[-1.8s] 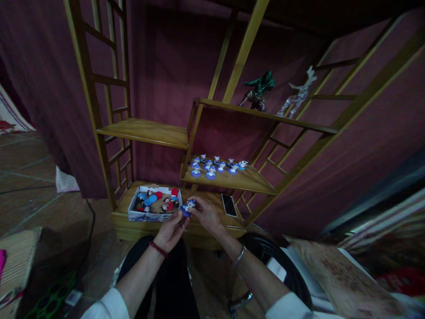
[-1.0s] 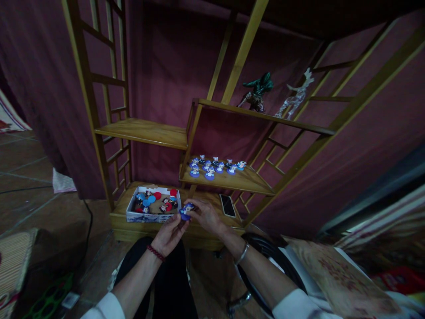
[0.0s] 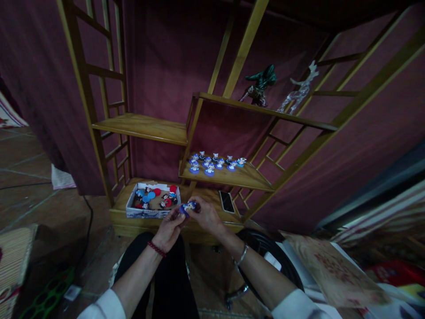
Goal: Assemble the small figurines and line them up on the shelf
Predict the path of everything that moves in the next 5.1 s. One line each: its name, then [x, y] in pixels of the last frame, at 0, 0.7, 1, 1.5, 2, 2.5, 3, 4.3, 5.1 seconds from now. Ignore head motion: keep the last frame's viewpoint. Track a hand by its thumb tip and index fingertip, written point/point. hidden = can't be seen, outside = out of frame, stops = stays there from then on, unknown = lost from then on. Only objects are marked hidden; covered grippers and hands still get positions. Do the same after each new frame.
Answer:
small purple and white figurine: [191, 206] [192, 205] [192, 205] [192, 206] [191, 207] [194, 208] [199, 204] [220, 200] [232, 185]
round purple figurine base: [183, 209] [183, 209] [183, 208] [185, 210] [188, 213] [190, 213] [196, 209] [219, 205] [232, 190]
left hand: [185, 215]/[183, 206] [186, 216]/[183, 206] [186, 216]/[183, 205] [186, 217]/[185, 208] [187, 218]/[187, 211] [189, 218]/[189, 211] [195, 215]/[195, 206] [218, 209]/[216, 203] [233, 194]/[229, 187]
right hand: [190, 209]/[188, 204] [188, 209]/[190, 205] [189, 208]/[190, 204] [189, 210]/[189, 205] [191, 213]/[187, 205] [194, 213]/[189, 205] [200, 209]/[198, 198] [221, 210]/[220, 198] [232, 195]/[231, 184]

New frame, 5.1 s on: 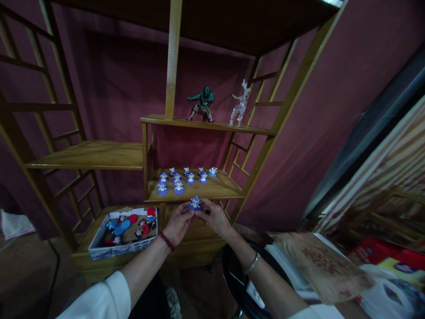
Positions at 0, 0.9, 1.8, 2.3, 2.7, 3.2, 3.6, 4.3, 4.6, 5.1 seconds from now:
small purple and white figurine: [195, 202] [199, 193] [197, 185] stops
round purple figurine base: [195, 207] [198, 198] [197, 190] stops
left hand: [195, 212]/[192, 205] [193, 207]/[196, 196] [194, 205]/[197, 190] stops
right hand: [196, 212]/[195, 200] [199, 201]/[198, 192] [198, 193]/[196, 183] [196, 192]/[193, 183] [195, 192]/[192, 184] [196, 191]/[193, 184] [196, 191]/[193, 183] [196, 192]/[194, 184] stops

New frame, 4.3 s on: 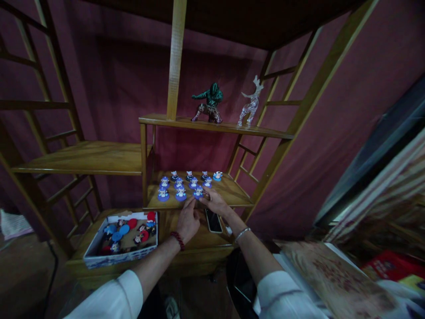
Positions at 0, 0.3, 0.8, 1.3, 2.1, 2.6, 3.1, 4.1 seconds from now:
left hand: [195, 214]/[199, 197] [195, 214]/[199, 198] [194, 215]/[199, 198] [194, 216]/[199, 198] [192, 223]/[199, 213] [183, 232]/[190, 228] [158, 244]/[166, 242] [125, 245]/[127, 248]
right hand: [200, 199]/[197, 190] [201, 199]/[198, 192] [201, 199]/[199, 192] [201, 200]/[200, 189] [209, 206]/[205, 202] [191, 226]/[184, 222] [166, 243]/[158, 237] [138, 240]/[137, 244]

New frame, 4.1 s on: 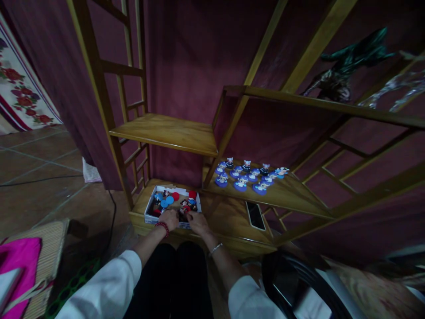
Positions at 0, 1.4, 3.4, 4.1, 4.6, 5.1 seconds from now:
small dark and white figurine: hidden [169, 211] [169, 211] [174, 211] [179, 209] [181, 209]
left hand: [177, 216]/[177, 219] [163, 213]/[163, 217] [167, 209]/[170, 209] [172, 210]/[177, 207] [173, 211]/[179, 208] [162, 207]/[166, 207]
right hand: [188, 215]/[185, 218] [171, 217]/[173, 221] [178, 213]/[174, 212] [177, 211]/[176, 205] [178, 211]/[177, 206] [179, 210]/[180, 207]

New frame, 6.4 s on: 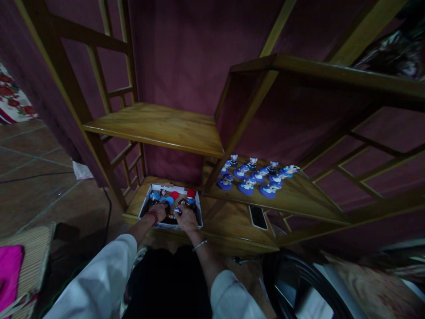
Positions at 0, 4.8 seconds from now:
small dark and white figurine: [177, 211] [188, 211]
right hand: [176, 212]/[177, 208] [187, 213]/[189, 209]

